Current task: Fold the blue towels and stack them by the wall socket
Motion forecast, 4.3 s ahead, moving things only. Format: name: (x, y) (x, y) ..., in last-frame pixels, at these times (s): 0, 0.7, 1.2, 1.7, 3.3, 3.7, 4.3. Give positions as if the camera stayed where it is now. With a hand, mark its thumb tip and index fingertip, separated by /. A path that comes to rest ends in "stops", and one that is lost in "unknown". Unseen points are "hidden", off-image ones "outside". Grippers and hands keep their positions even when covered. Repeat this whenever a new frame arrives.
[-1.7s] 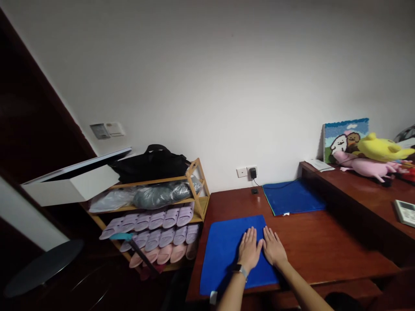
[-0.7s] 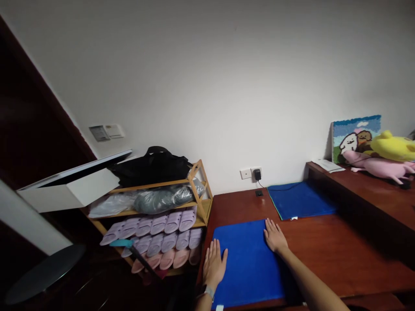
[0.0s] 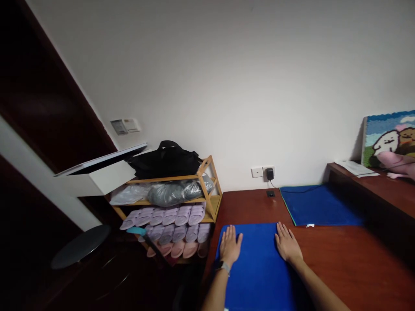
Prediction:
blue towel with green edging: (318, 205) (318, 205) (318, 205) (318, 205) (316, 205) (328, 230) (346, 265)
left hand: (241, 237)/(235, 227) (211, 245)/(216, 240) (283, 285)/(279, 262) (216, 276)/(212, 261) unknown
right hand: (276, 236)/(278, 225) (288, 271)/(287, 254) (289, 285)/(287, 264) (288, 284)/(288, 264) (302, 226)/(303, 215) (303, 258)/(305, 242) (307, 306)/(304, 282)

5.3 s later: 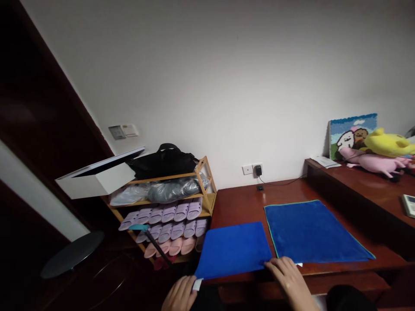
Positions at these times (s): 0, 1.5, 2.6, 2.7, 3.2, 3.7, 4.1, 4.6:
square blue towel with white tag: (235, 250) (341, 284) (312, 223) (312, 222) (308, 223) (307, 225) (283, 229) (268, 233)
blue towel with green edging: (311, 231) (311, 231) (311, 231) (311, 231) (311, 231) (307, 226) (283, 230) (267, 234)
left hand: (192, 290)/(198, 280) (256, 253)/(257, 255) (286, 252)/(293, 256) (286, 253)/(293, 256) (293, 239)/(298, 237) (297, 237)/(295, 226) (271, 242)/(272, 230) (257, 245)/(259, 234)

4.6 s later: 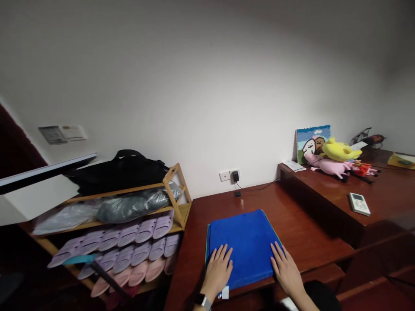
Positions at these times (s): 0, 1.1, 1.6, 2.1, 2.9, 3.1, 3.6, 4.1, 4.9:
left hand: (233, 260)/(235, 247) (222, 277)/(215, 263) (266, 244)/(260, 232) (218, 256)/(208, 248) (263, 234)/(260, 225) (240, 234)/(235, 226) (221, 237)/(214, 230) (224, 234)/(217, 227) (223, 221)/(220, 218)
right hand: (272, 259)/(270, 244) (270, 251)/(271, 239) (271, 252)/(271, 240) (271, 245)/(270, 236) (263, 235)/(262, 226) (263, 232)/(263, 224) (261, 224)/(261, 217) (257, 218)/(258, 212) (258, 218)/(258, 212)

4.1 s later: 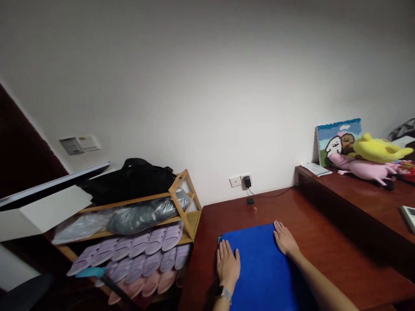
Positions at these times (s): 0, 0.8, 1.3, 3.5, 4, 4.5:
square blue towel with white tag: (258, 266) (258, 266) (258, 266) (258, 266) (259, 262) (277, 282)
blue towel with green edging: (257, 272) (257, 272) (257, 272) (257, 272) (259, 266) (277, 288)
left hand: (236, 248)/(229, 239) (235, 233)/(232, 228) (234, 231)/(232, 226) (206, 291)/(206, 284) outside/(233, 302) unknown
right hand: (274, 231)/(275, 222) (275, 231)/(275, 222) (275, 230)/(276, 222) outside unknown

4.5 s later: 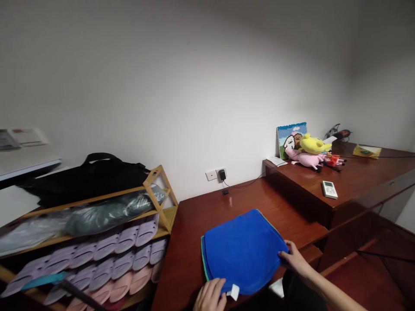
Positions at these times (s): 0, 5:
right hand: (277, 250)/(276, 244) (238, 289)/(232, 258)

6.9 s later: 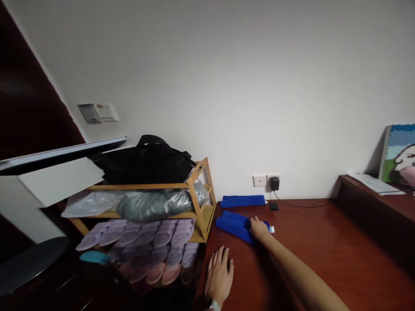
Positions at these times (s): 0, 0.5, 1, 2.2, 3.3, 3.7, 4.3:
long blue towel with white tag: (241, 228) (256, 257) outside outside (351, 288) outside outside
left hand: (229, 260)/(228, 247) (229, 258)/(234, 252) outside (153, 288)/(155, 276) (191, 265)/(189, 258) outside outside

